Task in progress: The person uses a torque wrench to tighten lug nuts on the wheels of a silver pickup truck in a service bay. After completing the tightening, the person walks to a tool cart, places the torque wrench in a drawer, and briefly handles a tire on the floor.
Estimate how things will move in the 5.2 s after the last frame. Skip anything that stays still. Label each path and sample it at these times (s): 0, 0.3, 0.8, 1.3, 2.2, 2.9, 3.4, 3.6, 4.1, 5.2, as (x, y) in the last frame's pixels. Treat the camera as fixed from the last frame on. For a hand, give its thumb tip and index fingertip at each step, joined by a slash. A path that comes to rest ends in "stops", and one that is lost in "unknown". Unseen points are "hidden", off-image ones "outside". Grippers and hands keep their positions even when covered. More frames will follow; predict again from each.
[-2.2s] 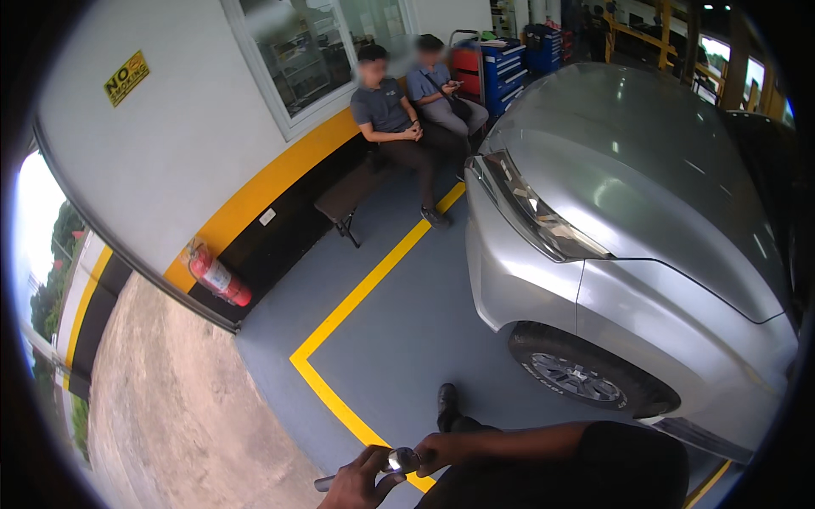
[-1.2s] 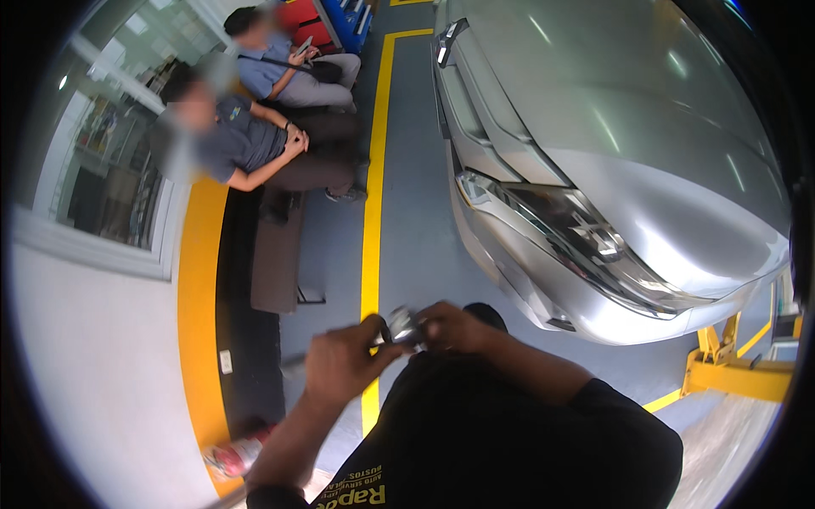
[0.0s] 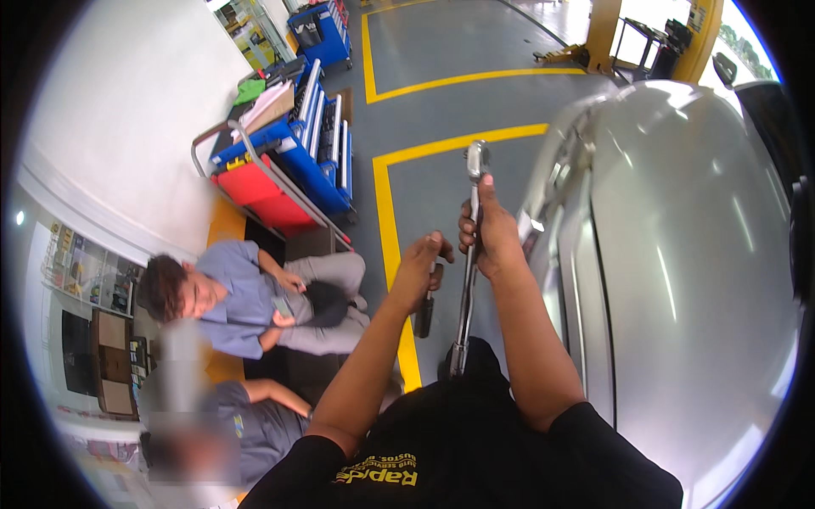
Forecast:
long chrome torque wrench: (470, 261) (439, 132) (355, 58) (306, 55) (285, 62) stops
black deep socket: (423, 316) (409, 185) (366, 76) (322, 63) (312, 48) (300, 71) (302, 70) (311, 73) hidden (360, 87)
short chrome extension bar: (434, 271) (428, 144) (348, 59) (302, 57) (300, 48) (287, 58) (295, 59) (294, 62) (268, 83) (321, 81)
small chrome socket: hidden hidden hidden hidden (266, 72) (266, 72) (266, 72) (266, 72) hidden (323, 80)
blue drawer with sockets and ratchet: (309, 108) (309, 108) (309, 108) (309, 108) (309, 108) (309, 108) (309, 108) (309, 108) (317, 104) (336, 98)
left hand: (437, 237)/(448, 254) (443, 139)/(446, 145) (357, 53)/(361, 56) (308, 52)/(309, 57) (307, 45)/(311, 50) (298, 67)/(297, 74) (294, 70)/(298, 72) (303, 75)/(307, 76) (320, 94)/(316, 101) (352, 85)/(354, 91)
right hand: (491, 178)/(470, 216) (446, 79)/(435, 102) (369, 69)/(375, 76) (318, 56)/(322, 56) (296, 45)/(289, 52) (291, 57)/(294, 61) (299, 60)/(300, 61) (296, 65)/(297, 65) (272, 83)/(265, 84) (327, 83)/(325, 86)

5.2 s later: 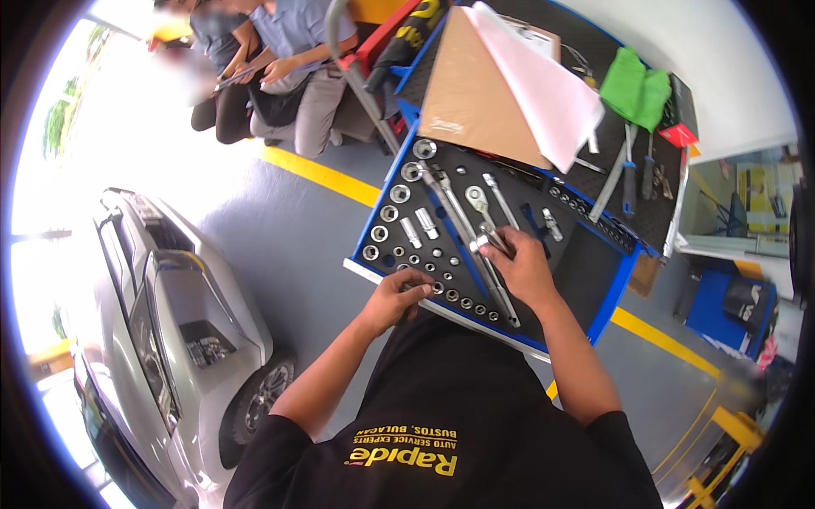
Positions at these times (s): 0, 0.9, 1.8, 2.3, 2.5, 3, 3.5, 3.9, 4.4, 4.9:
black deep socket: (410, 300) (338, 241) (510, 222) (464, 219) (457, 225) (437, 243) (424, 259) (382, 315) (413, 252) (451, 243)
short chrome extension bar: (497, 241) hidden (544, 246) (534, 239) (547, 234) (523, 218) (522, 223) (549, 232) (549, 232) hidden
blue drawer with sockets and ratchet: (490, 248) (500, 258) (500, 258) (500, 258) (500, 258) (500, 258) (500, 258) (500, 258) (521, 231) (522, 204)
blue and gray screwdriver: (629, 172) (629, 172) (629, 172) (629, 172) (629, 172) (629, 172) (629, 172) (629, 172) (623, 165) (647, 320)
dark-handled screwdriver with blue collar: (649, 163) (649, 163) (649, 163) (649, 163) (649, 163) (649, 163) (649, 163) (649, 163) (642, 161) (653, 348)
left hand: (429, 292)/(430, 285) (344, 238)/(333, 212) (523, 231)/(511, 217) (474, 192)/(480, 201) (468, 199)/(470, 212) (453, 216)/(454, 226) (440, 234)/(441, 242) (405, 308)/(395, 312) (433, 260)/(426, 265) (465, 228)/(465, 231)
right hand: (483, 250)/(492, 241) (377, 280)/(382, 280) (528, 256)/(536, 245) (534, 248)/(539, 239) (547, 243)/(549, 236) (520, 227)/(517, 206) (521, 241)/(519, 215) (568, 215)/(567, 207) (621, 177)/(637, 168) (647, 351)/(649, 328)

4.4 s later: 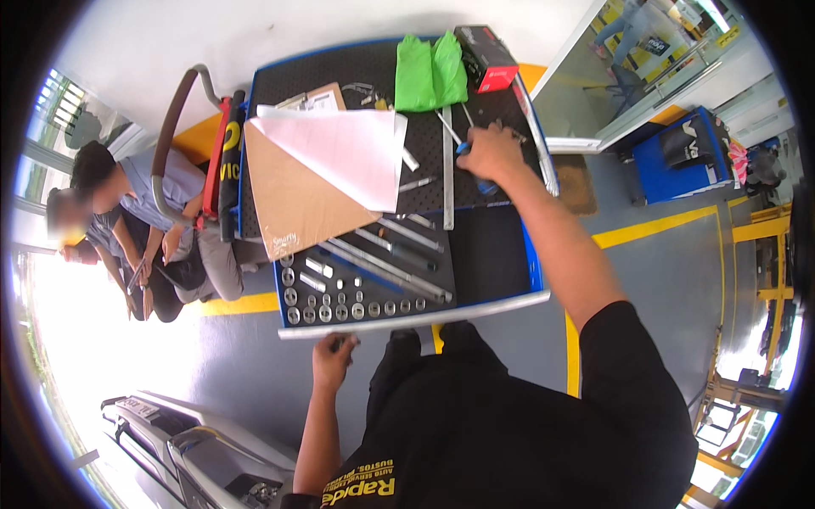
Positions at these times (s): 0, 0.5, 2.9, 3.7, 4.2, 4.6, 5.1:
black deep socket: (336, 344) (375, 308) (442, 304) hidden hidden hidden hidden
blue drawer with sockets and ratchet: (410, 270) (412, 236) hidden hidden hidden hidden hidden
blue and gray screwdriver: (461, 148) (558, 273) (455, 296) (438, 253) (457, 302) (437, 308) (435, 308)
dark-handled screwdriver with blue collar: (476, 130) (581, 294) (502, 309) (487, 323) (487, 324) (488, 324) (466, 331)
left hand: (354, 340)/(354, 346) (377, 289)/(381, 290) (463, 280)/(457, 290) (450, 244)/(433, 240) (465, 323)/(467, 317) (441, 326)/(446, 321) (434, 322)/(441, 312)
right hand: (462, 163)/(475, 140) (569, 307)/(566, 279) (490, 310)/(497, 309) (482, 325)/(485, 322) (480, 326)/(484, 324) (481, 326)/(485, 322) (454, 334)/(462, 332)

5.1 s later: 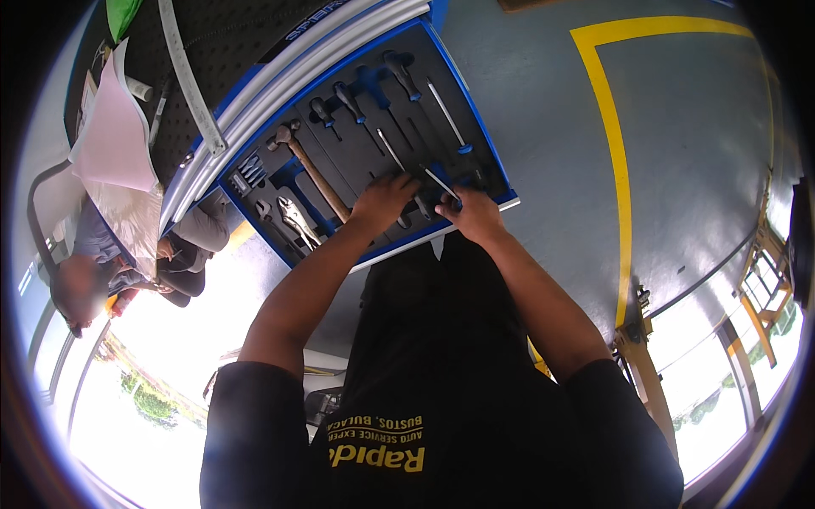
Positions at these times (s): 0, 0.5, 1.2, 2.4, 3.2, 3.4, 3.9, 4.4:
black deep socket: hidden hidden hidden (587, 205) (726, 97) hidden hidden hidden
dark-handled screwdriver with blue collar: (456, 200) (441, 196) (572, 230) (627, 322) (725, 251) (723, 276) hidden hidden
blue drawer with hammer and screwdrivers: (363, 150) (363, 150) (332, 116) (445, 146) hidden hidden hidden hidden
left hand: (408, 197)/(413, 180) (414, 193)/(404, 169) (365, 182)/(359, 168) (613, 205)/(618, 178) (731, 86)/(727, 86) unknown
right hand: (439, 210)/(451, 201) (422, 199)/(441, 196) (550, 216)/(550, 218) (611, 312)/(613, 302) (709, 245)/(705, 242) (711, 272)/(706, 270) (785, 160)/(782, 161) unknown

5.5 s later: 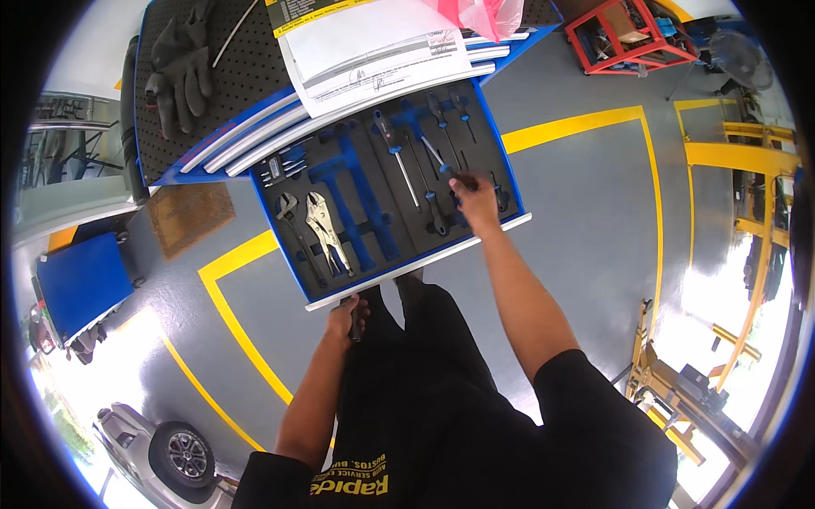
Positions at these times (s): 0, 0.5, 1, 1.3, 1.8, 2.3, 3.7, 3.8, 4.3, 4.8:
black deep socket: (355, 324) hidden hidden hidden hidden (349, 247) (452, 170) (468, 146) hidden hidden
dark-handled screwdriver with blue collar: (447, 172) (425, 138) (423, 135) (422, 137) (439, 136) (417, 137) hidden hidden hidden hidden
blue drawer with bits and deep sockets: hidden hidden hidden hidden hidden hidden (376, 158) (383, 165) (381, 169) (387, 104)
left hand: (354, 293)/(362, 303) (353, 290)/(351, 298) (351, 293)/(351, 297) (353, 296)/(350, 297) (351, 286)/(348, 282) (358, 243)/(348, 226) (321, 202)/(327, 200) (334, 224)/(341, 223) (329, 238)/(338, 239) (379, 224)/(393, 213)
right hand: (452, 187)/(459, 180) (415, 116)/(430, 105) (416, 116)/(423, 107) (414, 114)/(425, 100) (421, 120)/(434, 113) (392, 266)/(388, 266) (447, 161)/(459, 154) (459, 146)/(475, 138) (493, 245)/(500, 238) (512, 343)/(506, 341)

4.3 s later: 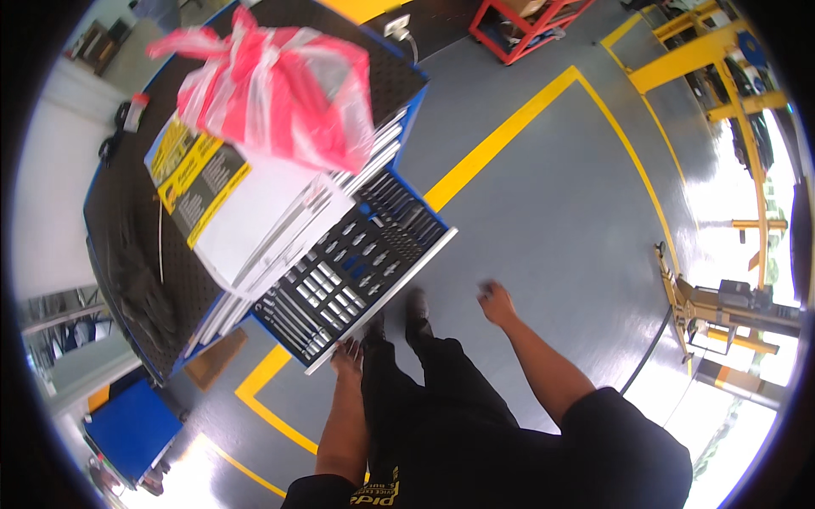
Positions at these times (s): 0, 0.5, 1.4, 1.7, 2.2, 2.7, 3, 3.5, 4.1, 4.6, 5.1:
blue drawer with bits and deep sockets: (350, 270) (327, 215) hidden hidden hidden hidden hidden hidden hidden hidden hidden
left hand: (333, 342)/(342, 339) (367, 323)/(376, 307) (577, 54)/(571, 57) (606, 49)/(602, 52) (617, 18)/(613, 21) (630, 8)/(627, 10) (627, 1)/(626, 3) outside outside outside outside
right hand: (478, 296)/(482, 285) (538, 362)/(531, 362) (652, 204)/(646, 205) (658, 149)/(656, 150) (659, 46)/(656, 48) (654, 19)/(652, 21) (656, 15)/(654, 16) (666, 38)/(665, 39) (666, 12)/(665, 12) (673, 22)/(672, 23) (672, 20)/(671, 21)

